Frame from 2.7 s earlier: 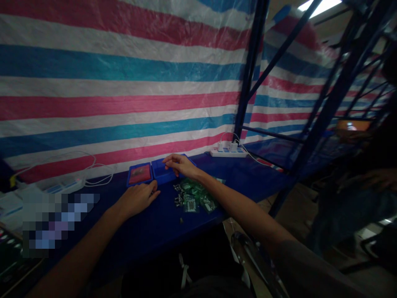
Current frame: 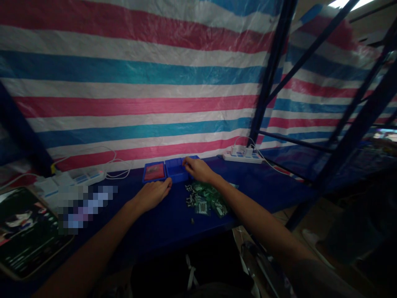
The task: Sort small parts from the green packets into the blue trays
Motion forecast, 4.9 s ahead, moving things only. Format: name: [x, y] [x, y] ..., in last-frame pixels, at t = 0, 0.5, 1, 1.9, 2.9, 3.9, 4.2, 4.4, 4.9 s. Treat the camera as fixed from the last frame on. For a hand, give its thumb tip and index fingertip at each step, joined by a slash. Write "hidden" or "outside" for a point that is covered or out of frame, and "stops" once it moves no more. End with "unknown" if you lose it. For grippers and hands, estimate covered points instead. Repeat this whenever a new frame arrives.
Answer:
small dark part: hidden hidden [185, 189] [182, 163] [189, 153] [187, 154] [185, 156] [184, 155] [187, 154]
right hand: [186, 166]/[183, 165] [184, 167]/[183, 168] [185, 192]/[186, 187] [180, 167]/[184, 166] [191, 157]/[188, 153] [190, 157]/[186, 155] [187, 157]/[185, 156] [187, 158]/[184, 155] [190, 155]/[187, 154]

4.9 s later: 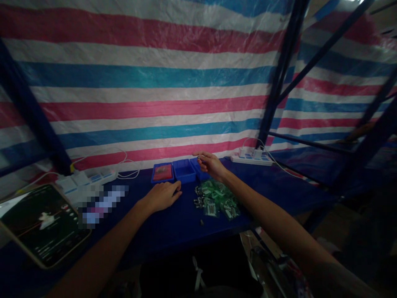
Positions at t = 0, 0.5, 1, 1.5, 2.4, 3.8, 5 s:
small dark part: [195, 156] [194, 158] [190, 163] [190, 161] [192, 162] [190, 165] [189, 168]
right hand: [198, 157]/[195, 156] [194, 162]/[196, 159] [189, 169]/[192, 164] [193, 161]/[190, 162] [192, 168]/[193, 163] [191, 169]/[191, 166] [189, 171]/[189, 172]

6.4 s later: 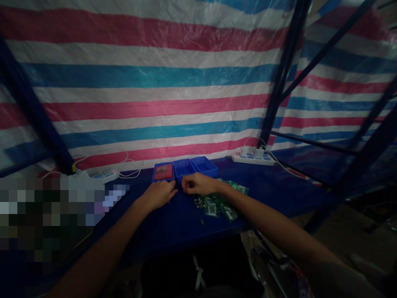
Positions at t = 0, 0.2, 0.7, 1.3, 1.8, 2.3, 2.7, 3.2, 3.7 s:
small dark part: [184, 189] [187, 178] [189, 165] [190, 163] [191, 163] [191, 162] stops
right hand: [187, 192]/[185, 191] [188, 181]/[187, 178] [190, 166]/[191, 163] [191, 164]/[192, 162] [191, 164]/[192, 163] [191, 164]/[191, 164] [192, 162]/[192, 163] stops

